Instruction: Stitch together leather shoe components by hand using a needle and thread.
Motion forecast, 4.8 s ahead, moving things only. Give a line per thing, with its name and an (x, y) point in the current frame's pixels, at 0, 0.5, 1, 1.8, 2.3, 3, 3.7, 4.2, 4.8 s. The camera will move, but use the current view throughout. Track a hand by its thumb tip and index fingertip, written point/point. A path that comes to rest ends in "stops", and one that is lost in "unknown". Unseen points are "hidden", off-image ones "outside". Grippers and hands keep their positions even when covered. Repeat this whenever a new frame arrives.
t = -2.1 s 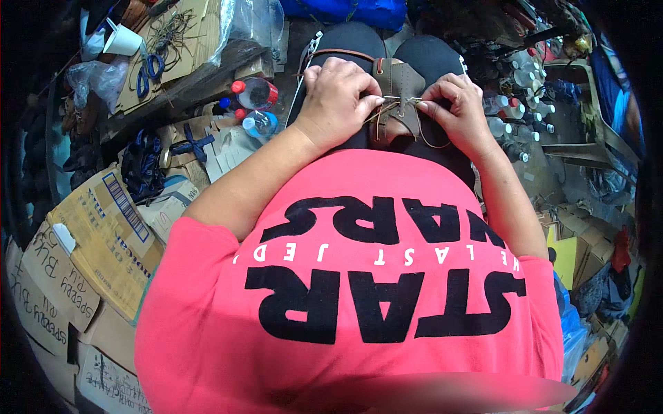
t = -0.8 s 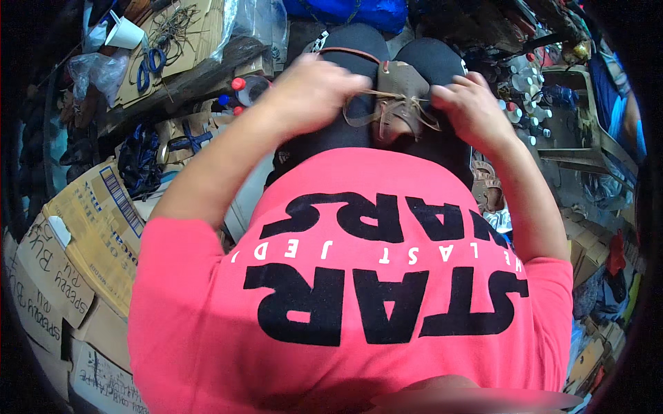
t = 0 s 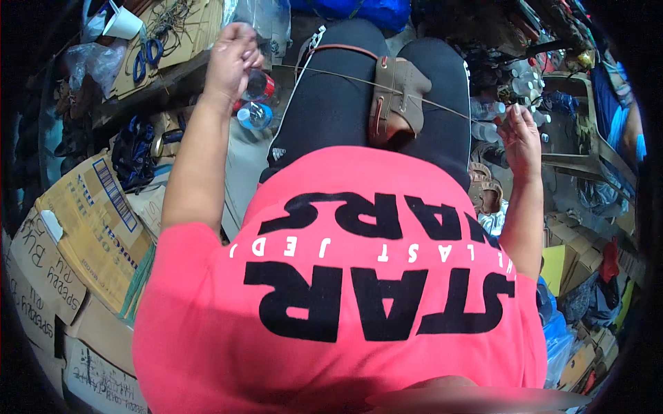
steel sewing needle: hidden (403, 58) (407, 54) (409, 60) (404, 60) (400, 74) (394, 92) stops
left hand: (256, 26)/(260, 28) (389, 81)/(401, 56) (387, 82)/(400, 56) (388, 84)/(405, 59) (392, 86)/(403, 60) (390, 69)/(400, 54) (371, 87)/(381, 83) (371, 85)/(384, 85) (367, 97)/(381, 94)
right hand: (515, 104)/(507, 103) (434, 106)/(431, 96) (435, 98)/(431, 90) (430, 97)/(423, 88) (434, 99)/(428, 92) (425, 106)/(423, 95) (437, 99)/(418, 94) (434, 97)/(417, 93) (429, 105)/(414, 95)

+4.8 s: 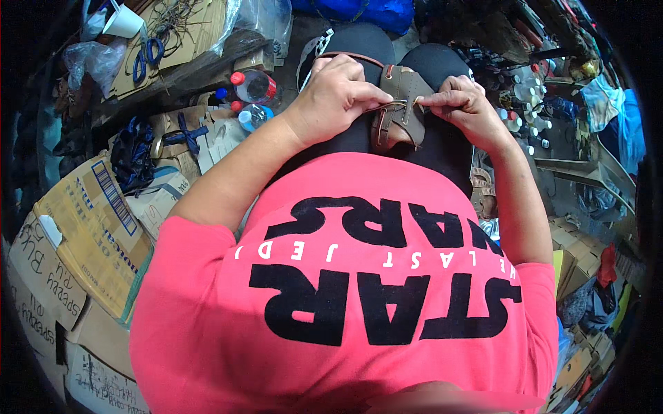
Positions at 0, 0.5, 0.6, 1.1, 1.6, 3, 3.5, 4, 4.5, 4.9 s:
tan stitching thread: (396, 105) (395, 103) (396, 103) (398, 102) (397, 101) (398, 101) (404, 98) stops
steel sewing needle: (415, 101) (417, 100) (416, 101) (414, 100) (414, 98) hidden hidden hidden (407, 60) (403, 64)
steel sewing needle: (399, 101) (399, 99) (400, 99) (400, 100) (401, 99) hidden hidden hidden (424, 103) (424, 95)
left hand: (372, 102)/(387, 100) (371, 94)/(388, 90) (372, 94)/(389, 92) (378, 102)/(391, 99) (375, 97)/(386, 97) (384, 94)/(387, 90) (270, 74)/(275, 70) (257, 28)/(254, 36) (392, 80)/(410, 59) (390, 85)/(405, 64)
right hand: (433, 112)/(419, 102) (438, 107)/(421, 100) (439, 105)/(421, 99) (436, 110)/(418, 100) (432, 109)/(419, 98) (424, 105)/(424, 98) (486, 111)/(483, 108) (525, 104)/(522, 111) (440, 114)/(435, 104) (437, 104)/(432, 92)

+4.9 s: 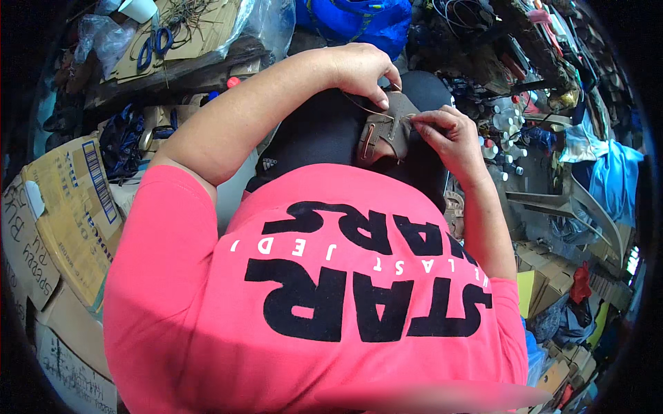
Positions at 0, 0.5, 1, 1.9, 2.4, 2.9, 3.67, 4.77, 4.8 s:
steel sewing needle: (392, 87) (405, 90) (399, 99) (387, 117) (390, 115) (388, 111) hidden hidden hidden
left hand: (378, 105)/(393, 87) (383, 112)/(398, 91) (365, 94)/(390, 88) (363, 115)/(376, 114) (371, 112)/(383, 112) (375, 116)/(378, 106) (371, 109)/(376, 104) (273, 39)/(272, 50) (287, 42)/(290, 48)
right hand: (419, 126)/(416, 115) (415, 124)/(412, 117) (413, 141)/(404, 124) (419, 131)/(404, 118) (414, 128)/(404, 116) (399, 121)/(401, 111) (413, 122)/(411, 118) (484, 128)/(478, 135) (476, 124)/(470, 123)

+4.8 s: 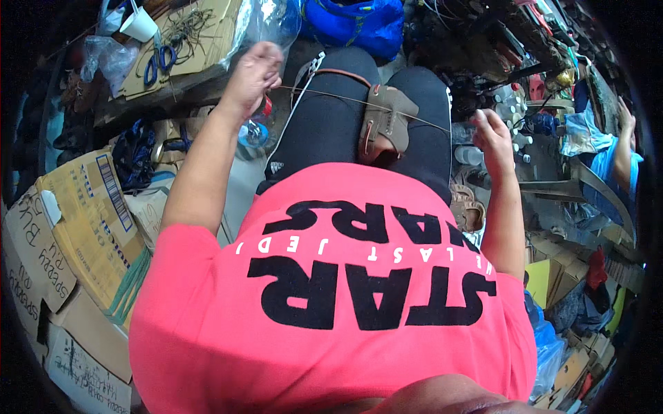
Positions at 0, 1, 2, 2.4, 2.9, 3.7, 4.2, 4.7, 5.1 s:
tan stitching thread: (391, 111) (394, 128) (392, 128) (388, 127) stops
steel sewing needle: hidden (424, 132) (407, 126) (400, 125) (402, 123) (399, 124) (397, 123) (399, 120) hidden
left hand: (285, 53)/(288, 59) (385, 118)/(394, 97) (389, 120)/(396, 98) (389, 114)/(393, 94) (360, 112)/(373, 109) (363, 123)/(376, 120) (373, 118)/(384, 117) (374, 123)/(380, 114) (377, 116)/(378, 111)
right hand: (475, 115)/(469, 115) (438, 142)/(434, 129) (417, 132)/(411, 122) (408, 133)/(408, 125) (423, 133)/(407, 124) (415, 132)/(404, 125) (412, 131)/(403, 123) (402, 130)/(402, 117) (398, 127)/(405, 120)

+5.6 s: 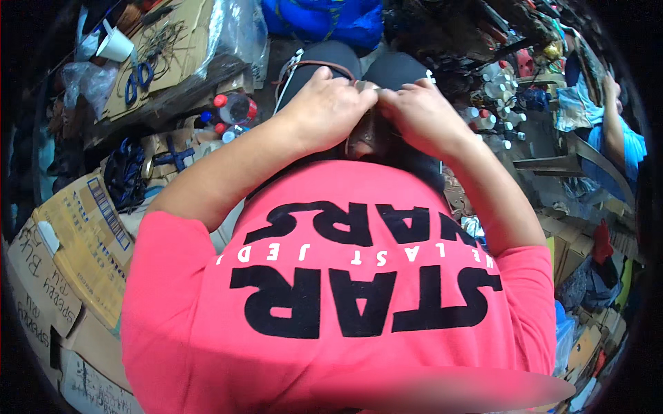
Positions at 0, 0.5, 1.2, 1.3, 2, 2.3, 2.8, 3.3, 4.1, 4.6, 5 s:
tan stitching thread: (374, 97) (366, 109) (361, 111) (368, 110) (374, 108) (374, 108) (376, 109) (363, 106) (367, 111) stops
left hand: (358, 106)/(363, 102) (287, 99)/(288, 101) (296, 104)/(280, 102) (303, 98)/(294, 92) (362, 103)/(376, 85) (363, 103)/(376, 85) (365, 104)/(375, 85) (319, 77)/(342, 61) (354, 108)/(362, 104) (347, 105)/(360, 103) (345, 106)/(357, 102)
right hand: (392, 113)/(386, 105) (441, 117)/(439, 117) (424, 129)/(438, 133) (432, 129)/(438, 125) (404, 115)/(401, 107) (404, 110)/(399, 102) (396, 112)/(392, 104) (398, 120)/(391, 111) (400, 112)/(387, 108) (397, 112)/(385, 106) (395, 116)/(386, 103)

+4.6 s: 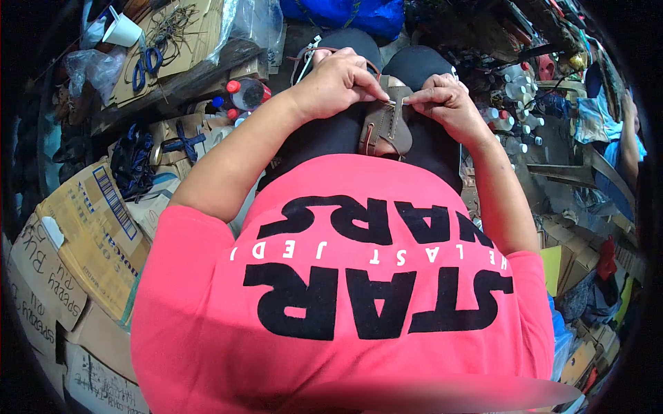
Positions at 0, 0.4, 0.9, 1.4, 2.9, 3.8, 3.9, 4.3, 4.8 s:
brown leather shoe upper: (387, 117) (387, 117) (390, 117) (389, 116) (387, 115) (396, 128) stops
steel sewing needle: (392, 102) (390, 103) (389, 100) (414, 107) hidden (415, 120) (418, 110) (416, 114) (409, 112)
steel sewing needle: (402, 101) (408, 105) (405, 101) (379, 100) hidden hidden hidden hidden hidden
left hand: (367, 99)/(382, 98) (365, 101)/(379, 97) (384, 107)/(383, 97) (363, 103)/(361, 97) (342, 65)/(349, 50) (390, 109)/(401, 93) stops
right hand: (418, 110)/(407, 103) (417, 115)/(409, 101) (403, 106)/(405, 99) (421, 109)/(427, 105) (446, 92)/(439, 76) (432, 129)/(429, 124) (431, 124)/(428, 117) (428, 120)/(424, 109) (413, 120)/(415, 113)

